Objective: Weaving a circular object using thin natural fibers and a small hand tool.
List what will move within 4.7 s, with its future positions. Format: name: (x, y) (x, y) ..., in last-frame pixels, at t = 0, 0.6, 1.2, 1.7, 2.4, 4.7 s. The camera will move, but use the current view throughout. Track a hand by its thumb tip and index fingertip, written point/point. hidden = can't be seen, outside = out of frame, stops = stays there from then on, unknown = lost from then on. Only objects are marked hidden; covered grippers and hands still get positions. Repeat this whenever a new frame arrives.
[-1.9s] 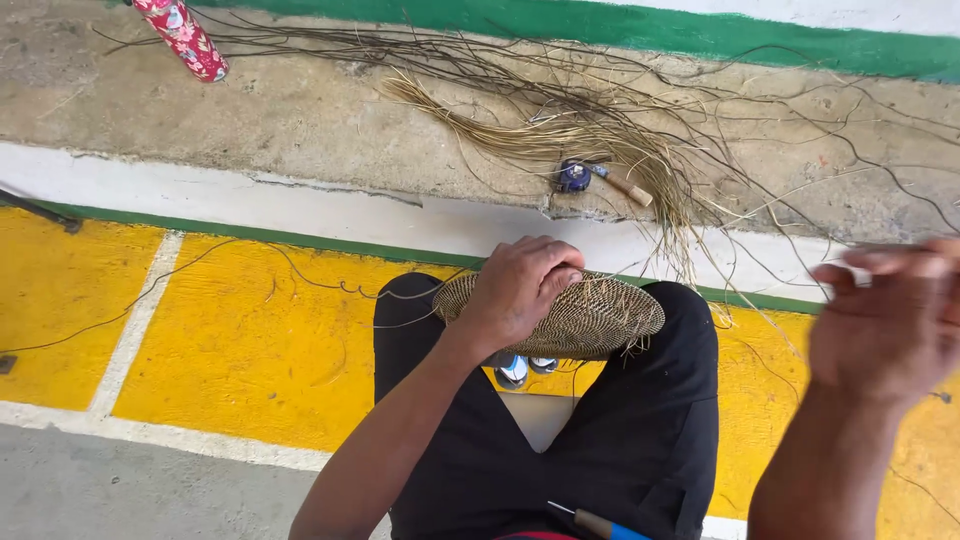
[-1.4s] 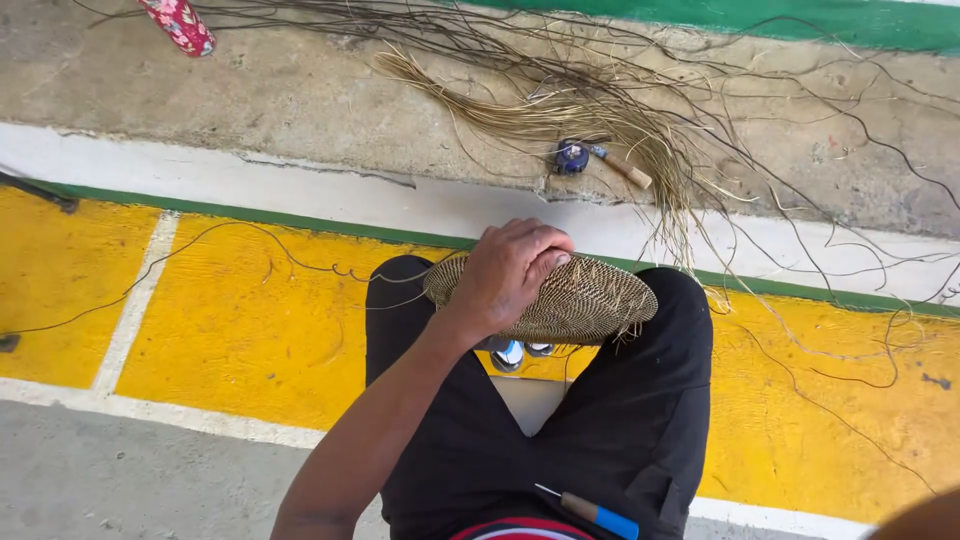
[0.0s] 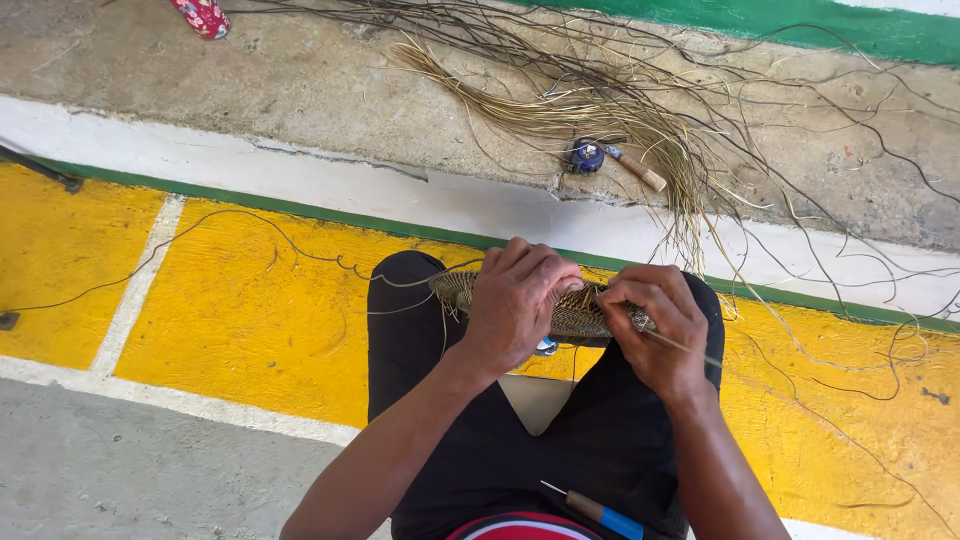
round woven fiber disc: (561, 312) (559, 318) (576, 350) (572, 343) (568, 346) (567, 332)
long pale weaving strand: (717, 363) (722, 396) (719, 451) (718, 438) (643, 428) (618, 256)
left hand: (571, 282)/(574, 278) (564, 291)/(572, 283) (606, 350)/(605, 331) (592, 337)/(594, 330) (580, 319)/(592, 303) (608, 301)/(599, 289)
right hand: (603, 304)/(612, 293) (604, 310)/(611, 299) (635, 341)/(615, 323) (675, 221)/(667, 226) (615, 286)/(600, 292) (805, 208)/(818, 161)

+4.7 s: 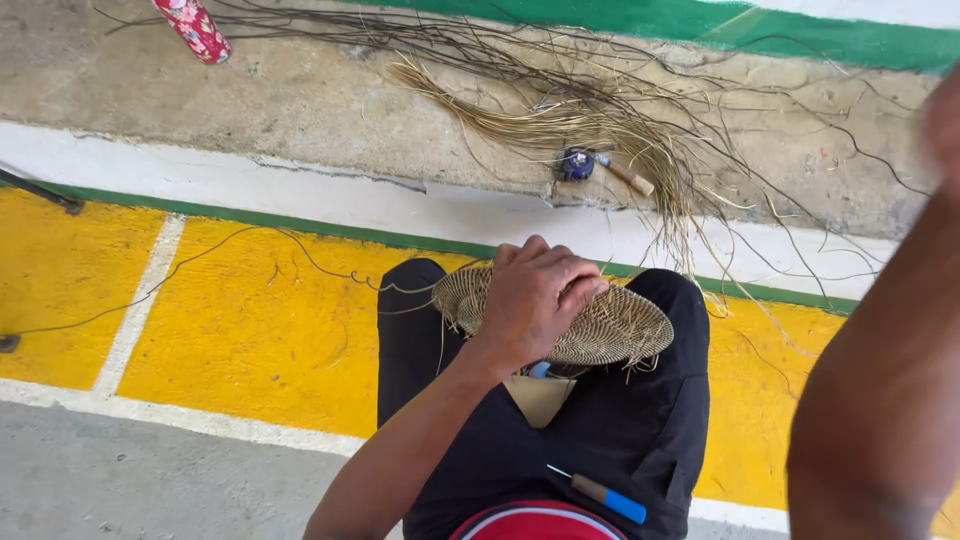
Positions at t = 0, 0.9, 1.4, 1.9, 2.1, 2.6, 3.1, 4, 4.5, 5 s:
awl with blue and brown handle: (600, 494) (600, 494) (600, 494) (600, 494) (600, 494) (600, 494) (600, 494) (604, 459) (628, 365) (635, 374)
long pale weaving strand: (610, 247) (716, 302) (604, 172) (606, 152) (612, 137) (573, 151) (641, 276) (613, 229) (605, 219) (579, 234)
left hand: (602, 289)/(593, 279) (601, 255)/(586, 265) (598, 294)/(593, 265) (596, 298)/(596, 265) (584, 297)/(599, 264) (584, 288)/(580, 274) (587, 285)/(581, 273) (597, 286)/(587, 262) (600, 314)/(588, 288) (605, 323)/(594, 303)
right hand: (784, 195)/(793, 149) (723, 361)/(713, 348) (623, 296)/(638, 291) (606, 292)/(617, 283) (605, 296)/(608, 283) (600, 298)/(607, 288) (602, 297)/(606, 286) (614, 490)/(592, 454) (619, 379)/(621, 330) (616, 384)/(623, 323)

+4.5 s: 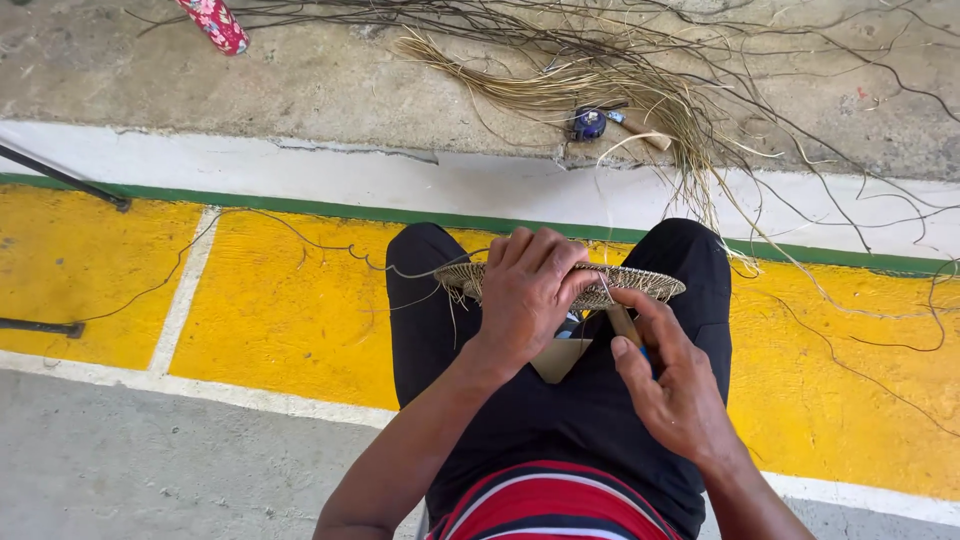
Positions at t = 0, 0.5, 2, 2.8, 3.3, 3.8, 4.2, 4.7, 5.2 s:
awl with blue and brown handle: (626, 327) (632, 335) (618, 325) (621, 317) (618, 328) (612, 325) (614, 317) (605, 324) (596, 314)
long pale weaving strand: (598, 180) (572, 196) hidden hidden hidden hidden hidden hidden hidden
right hand: (616, 342)/(620, 293) (614, 347)/(619, 285) (609, 336)/(610, 278) (618, 333)/(621, 278) (612, 336)/(614, 279) (611, 341)/(608, 281) (611, 332)/(610, 281) (603, 337)/(602, 279) (602, 327)/(597, 267)

